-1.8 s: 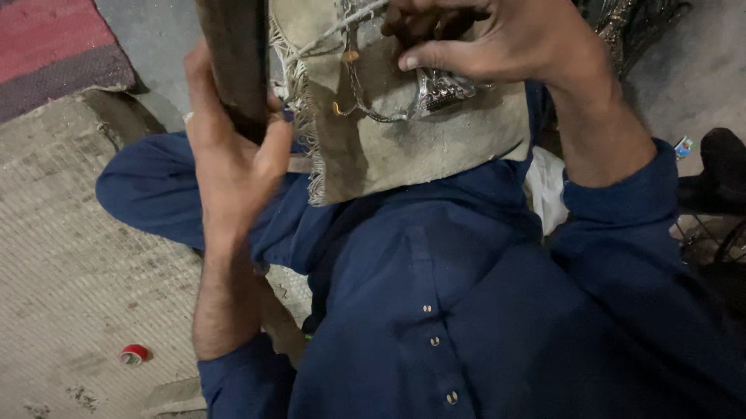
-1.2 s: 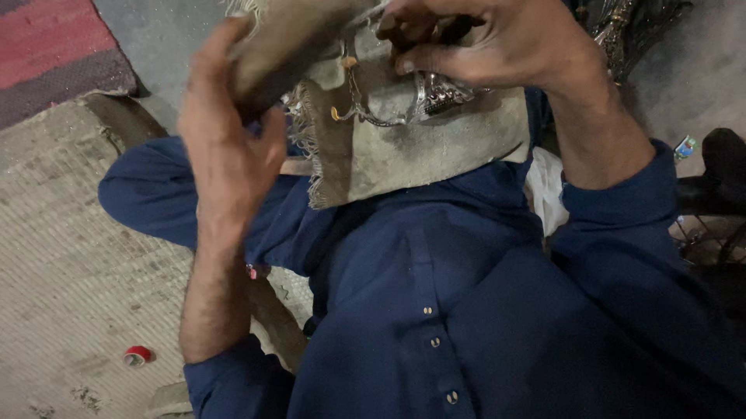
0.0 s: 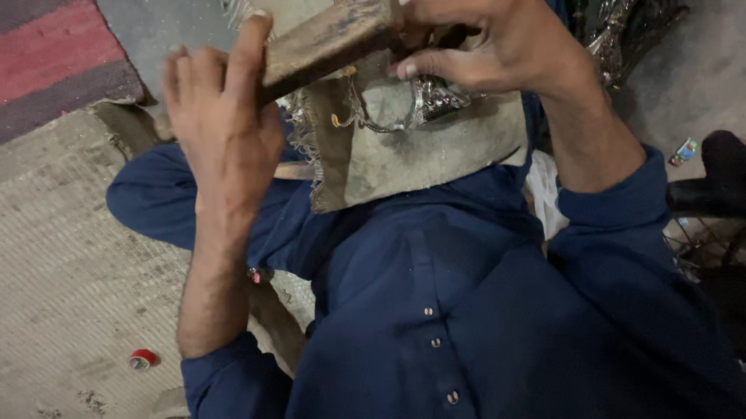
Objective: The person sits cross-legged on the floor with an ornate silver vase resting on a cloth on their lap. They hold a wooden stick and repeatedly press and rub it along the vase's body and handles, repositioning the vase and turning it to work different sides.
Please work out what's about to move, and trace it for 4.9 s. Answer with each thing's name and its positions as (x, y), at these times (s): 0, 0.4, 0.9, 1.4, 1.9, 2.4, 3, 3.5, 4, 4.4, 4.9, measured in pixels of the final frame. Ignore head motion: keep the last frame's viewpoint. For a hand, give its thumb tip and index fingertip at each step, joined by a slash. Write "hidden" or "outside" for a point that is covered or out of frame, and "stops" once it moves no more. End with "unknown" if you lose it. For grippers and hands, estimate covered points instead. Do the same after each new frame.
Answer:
flat wooden mallet stick: (301, 59) (302, 55) (268, 69) (303, 59) (216, 76) (262, 91) (240, 72) (251, 58) (290, 44) (294, 46) (236, 42)
small metal chisel: hidden hidden (415, 30) (425, 31) (436, 33) (412, 46) (407, 44) stops
left hand: (260, 100)/(221, 25) (249, 79)/(247, 13) (267, 110)/(248, 43) (258, 101)/(259, 38) (237, 120)/(207, 50) (271, 131)/(252, 71) (262, 96)/(237, 35) (257, 88)/(238, 26) (255, 79)/(234, 5) (254, 85)/(245, 2) (258, 80)/(244, 6)
right hand: (410, 73)/(402, 36) (415, 75)/(410, 40) (428, 56)/(419, 33) (427, 61)/(433, 52) (441, 42)/(437, 42) (416, 64)/(416, 49) (409, 68)/(411, 53) (403, 63)/(401, 35) (401, 69)/(409, 45) (398, 71)/(408, 43) (408, 68)/(412, 50)

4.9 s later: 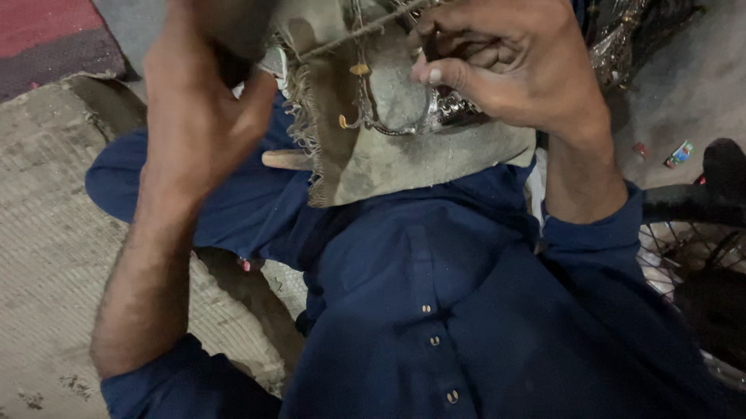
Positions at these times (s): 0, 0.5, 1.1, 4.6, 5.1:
flat wooden mallet stick: (239, 33) (266, 42) (301, 25) (348, 209) (348, 209)
ornate silver two-handled vase: (448, 100) (448, 100) (448, 100) hidden (423, 58)
small metal chisel: (429, 41) (442, 38) (440, 40) hidden (712, 45)
grey rope cord: (359, 31) (359, 31) (359, 31) outside (533, 29)
left hand: (262, 75)/outside (253, 90)/(246, 2) (274, 72)/(274, 7) unknown
right hand: (429, 71)/(435, 51) (438, 71)/(438, 40) (430, 75)/(435, 52) outside (668, 11)/(673, 7)

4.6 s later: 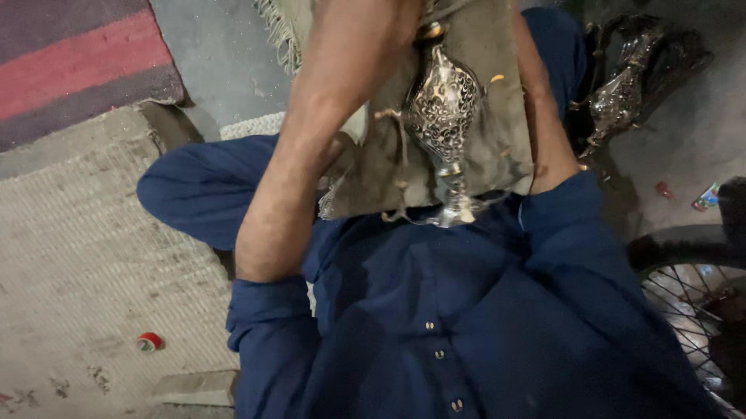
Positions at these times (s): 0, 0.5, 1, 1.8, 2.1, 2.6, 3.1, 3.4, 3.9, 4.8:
flat wooden mallet stick: (335, 157) (335, 157) (335, 157) (335, 157) (335, 157) (335, 157) (292, 195) (285, 198) stops
ornate silver two-handled vase: hidden (417, 85) (404, 161) (424, 138) (426, 138) (424, 136) (427, 145) (419, 151) (418, 148) (418, 141)
small metal chisel: hidden (674, 76) hidden hidden hidden (552, 193) (498, 267) (497, 312) (518, 312) hidden
grey rope cord: (443, 14) (497, 60) (477, 51) (446, 37) (443, 36) (382, 61) stops
long tapered wooden slat: hidden hidden hidden hidden hidden hidden hidden (371, 233) (400, 282) (447, 86)
right hand: (467, 0)/(476, 5) (630, 47)/(636, 44) unknown

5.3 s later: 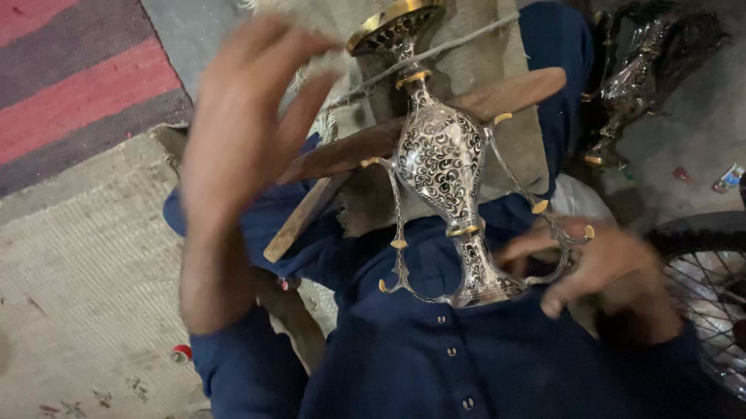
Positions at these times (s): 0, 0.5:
left hand: (335, 78)/(330, 46) (412, 45)/(398, 11)

